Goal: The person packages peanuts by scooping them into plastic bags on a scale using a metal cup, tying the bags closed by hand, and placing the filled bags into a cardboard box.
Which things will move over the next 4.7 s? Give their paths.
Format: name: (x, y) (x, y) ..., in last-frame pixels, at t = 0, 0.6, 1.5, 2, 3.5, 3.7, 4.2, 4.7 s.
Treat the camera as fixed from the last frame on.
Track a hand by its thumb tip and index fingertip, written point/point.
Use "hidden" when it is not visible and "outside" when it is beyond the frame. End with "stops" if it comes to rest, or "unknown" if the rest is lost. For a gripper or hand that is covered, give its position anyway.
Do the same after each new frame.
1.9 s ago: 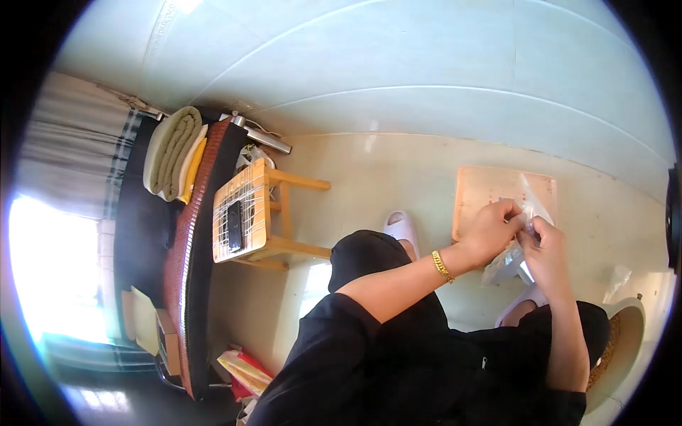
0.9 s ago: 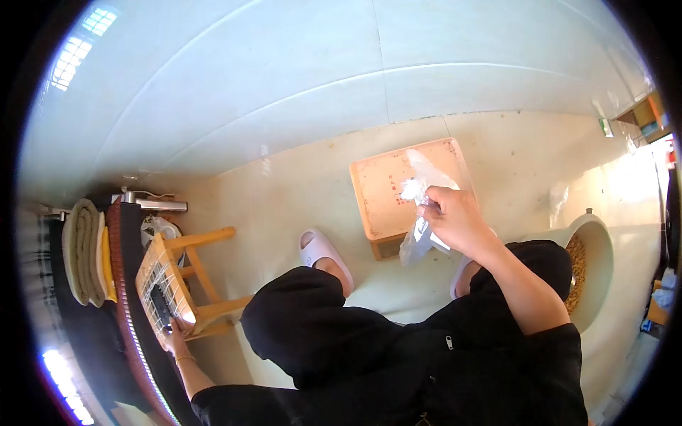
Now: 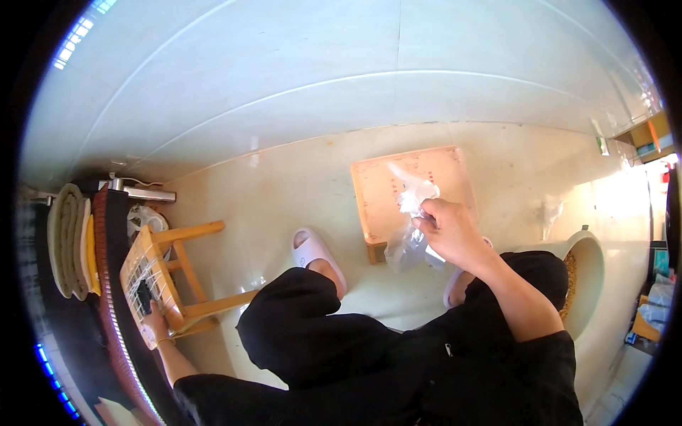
clear plastic bag: (411, 218) (420, 220) (439, 197) (450, 203) (454, 195) (466, 200) (480, 223) (447, 238)
left hand: (154, 299)/(152, 312) (177, 245)/(161, 224) (431, 218)/(432, 228) (438, 215)/(430, 222) (415, 204)/(410, 213) (387, 214)/(385, 223) (440, 236)/(421, 190) (421, 218)/(427, 206)
right hand: (419, 220)/(429, 220) (433, 218)/(441, 218) (436, 244)/(433, 234) (445, 240)/(445, 230) (490, 191)/(496, 201) (545, 168)/(540, 174) (495, 187)/(493, 188) (478, 208)/(483, 197)

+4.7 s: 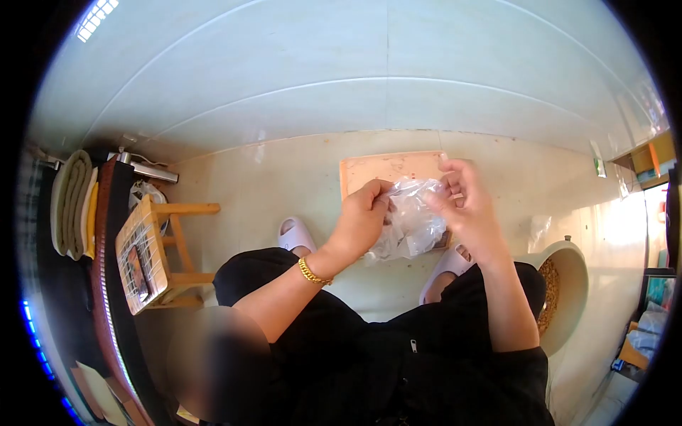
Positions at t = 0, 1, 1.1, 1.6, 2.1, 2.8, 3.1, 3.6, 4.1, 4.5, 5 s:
clear plastic bag: (408, 218) (433, 176) (433, 175) (479, 156) (428, 188) (392, 195) (394, 216) (408, 227) (411, 206) (419, 187) (410, 199)
small white plastic scrap: hidden hidden (388, 234) (359, 221) (311, 146) (295, 154) (289, 157) stops
left hand: (386, 200)/(394, 191) (387, 223)/(384, 209) (396, 231)/(394, 219) (365, 220)/(370, 215) (403, 218)/(387, 157) (307, 166)/(309, 133) (343, 205)/(354, 186) (361, 187)/(365, 173) (360, 192)/(362, 171) (367, 181)/(370, 160) (363, 184)/(367, 168)
right hand: (435, 190)/(441, 182) (494, 170)/(482, 161) (495, 169)/(483, 161) (539, 164)/(532, 155) (472, 176)/(460, 170) (483, 187)/(482, 155) (448, 207)/(439, 189) (454, 186)/(450, 178) (462, 181)/(461, 168) (487, 180)/(492, 165) (554, 299)/(555, 296)

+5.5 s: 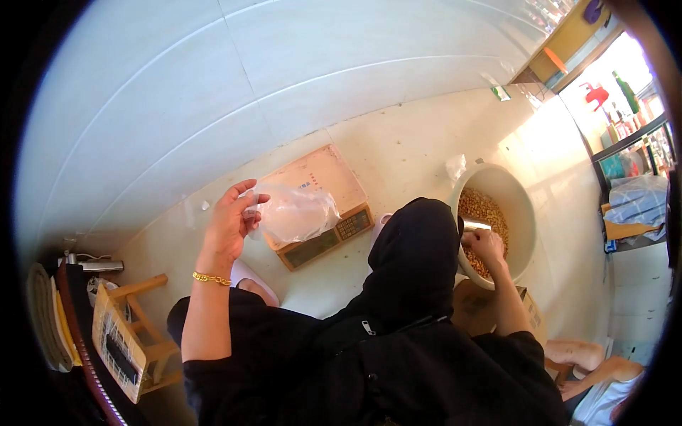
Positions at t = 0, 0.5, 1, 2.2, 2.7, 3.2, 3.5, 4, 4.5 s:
clear plastic bag: (295, 213) (295, 222) (295, 217) (296, 222) (297, 224) (294, 221) (281, 218) (285, 227) (284, 191)
metal cup with black handle: (474, 228) (491, 218) (472, 229) (482, 238) (494, 233) (469, 162) (293, 202) (283, 226) (294, 185)
left hand: (251, 193)/(254, 183) (254, 193)/(258, 185) (259, 190)/(264, 182) (261, 190)/(266, 182) (261, 191)/(265, 183) (258, 185)/(262, 177) (249, 183)/(257, 176) (262, 195)/(273, 191) (256, 183)/(268, 188)
right hand: (467, 235)/(475, 239) (485, 235)/(493, 234) (463, 240)/(471, 242) (493, 227)/(490, 239) (516, 238)/(511, 244) (515, 168)/(507, 173) (386, 165)/(383, 178) (304, 203)/(308, 211) (308, 197)/(314, 192)

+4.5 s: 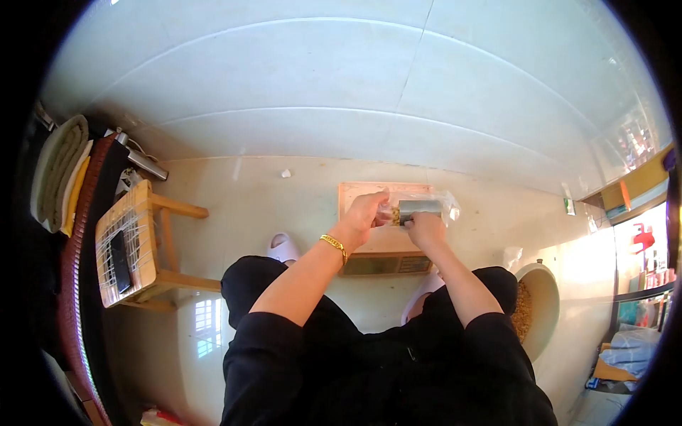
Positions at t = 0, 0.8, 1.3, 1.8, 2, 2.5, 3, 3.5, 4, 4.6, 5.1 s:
clear plastic bag: (405, 211) (400, 220) (404, 220) (408, 223) (409, 224) (409, 222) (407, 222) (408, 222) (409, 222) (406, 222) (394, 222)
metal cup with black handle: (419, 211) (414, 202) (477, 181) (541, 313) (534, 320) (518, 299) (512, 309) (509, 315) (517, 319) (556, 284) (432, 204)
left hand: (385, 190)/(390, 200) (384, 209)/(384, 211) (383, 208)/(383, 211) (383, 212)/(379, 213) (382, 213)/(378, 214) (379, 213)/(375, 213) (385, 215)/(381, 214) (384, 214)/(382, 213) (386, 214)/(383, 213) (384, 207)/(382, 208) (372, 194)/(374, 203)
right hand: (408, 224)/(413, 222) (412, 230)/(414, 226) (508, 187)/(497, 196) (552, 315)/(544, 323) (535, 323)/(538, 326) (506, 309)/(507, 310) (501, 319)/(506, 321) (508, 318)/(506, 323) (528, 327)/(525, 333) (567, 302)/(562, 303) (459, 197)/(461, 207)

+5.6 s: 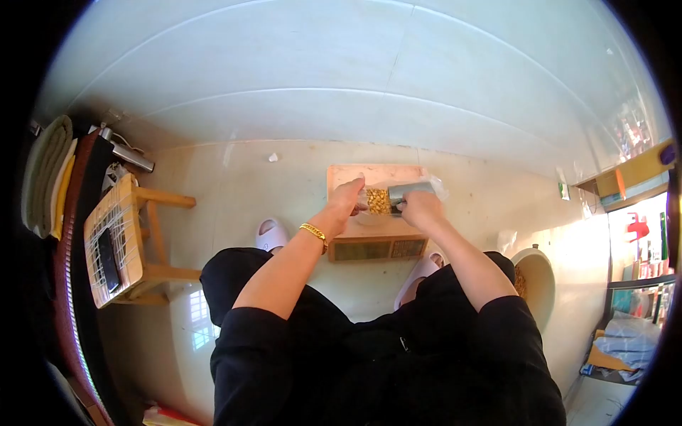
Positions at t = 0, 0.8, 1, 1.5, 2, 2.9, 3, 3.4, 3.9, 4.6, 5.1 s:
clear plastic bag: (380, 204) (387, 204) (383, 206) (385, 207) (383, 207) (399, 213) (399, 212) (399, 214) (394, 208) stops
metal cup with black handle: (410, 196) (416, 195) (409, 198) (411, 199) (412, 204) (520, 314) (508, 311) (516, 310) stops
left hand: (362, 177)/(366, 187) (366, 184)/(369, 191) (366, 183)/(368, 192) (368, 183)/(369, 191) (367, 183)/(367, 190) (375, 194)/(372, 198) (374, 196)/(372, 198) (374, 205)/(371, 206) (382, 189)/(384, 195) (394, 184)/(395, 185) (355, 203)/(361, 193)
right hand: (401, 206)/(407, 205) (409, 204)/(414, 203) (408, 206)/(412, 204) (407, 207)/(413, 205) (418, 200)/(420, 209) (521, 314)/(519, 320) (499, 318)/(498, 321) (537, 264)/(536, 262) (431, 208)/(436, 210) (431, 199)/(431, 202) (443, 186)/(443, 189)

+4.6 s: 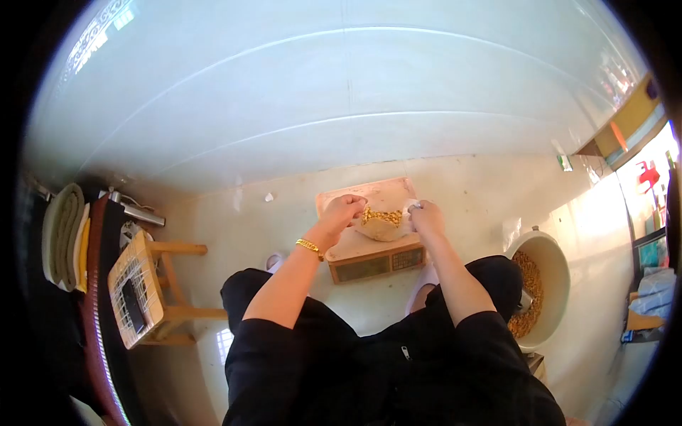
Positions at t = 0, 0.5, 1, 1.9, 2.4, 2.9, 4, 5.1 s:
clear plastic bag: (382, 220) (376, 222) (370, 215) (364, 223) (365, 222) (366, 219) (366, 221) (376, 219)
left hand: (363, 202)/(366, 202) (335, 226)/(340, 217) (327, 202)/(329, 197) (357, 219)/(360, 216) (352, 221)/(354, 217) (373, 228)/(373, 221) (360, 209)/(361, 210) (368, 207)/(365, 205)
right hand: (411, 207)/(412, 210) (415, 193)/(415, 196) (405, 190)/(403, 178) (361, 220)/(360, 224) (366, 212)/(365, 222) (371, 219)/(369, 223) (373, 213)/(373, 211) (370, 224)/(370, 219)

